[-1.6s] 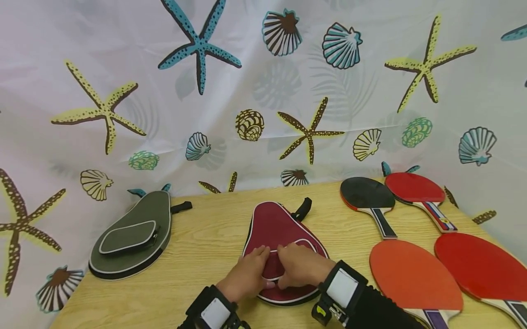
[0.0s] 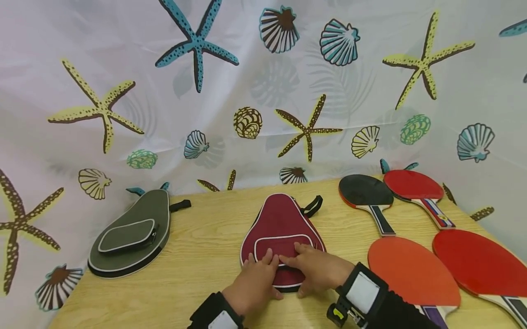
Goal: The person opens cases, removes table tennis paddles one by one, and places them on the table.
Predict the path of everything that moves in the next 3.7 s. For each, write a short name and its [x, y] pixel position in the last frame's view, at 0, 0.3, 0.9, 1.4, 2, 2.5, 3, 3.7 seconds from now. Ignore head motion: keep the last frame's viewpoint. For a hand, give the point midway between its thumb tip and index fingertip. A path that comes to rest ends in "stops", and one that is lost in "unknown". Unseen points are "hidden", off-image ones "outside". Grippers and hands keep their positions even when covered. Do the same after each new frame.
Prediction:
maroon paddle case: [282, 242] [280, 232] [278, 220] [277, 220] [260, 221] [241, 224] [228, 225] [210, 226]
left hand: [282, 270] [279, 258] [283, 242] [280, 243] [264, 244] [244, 246] [229, 247] [210, 249]
right hand: [289, 272] [286, 259] [285, 244] [285, 244] [285, 241] [291, 241] stops

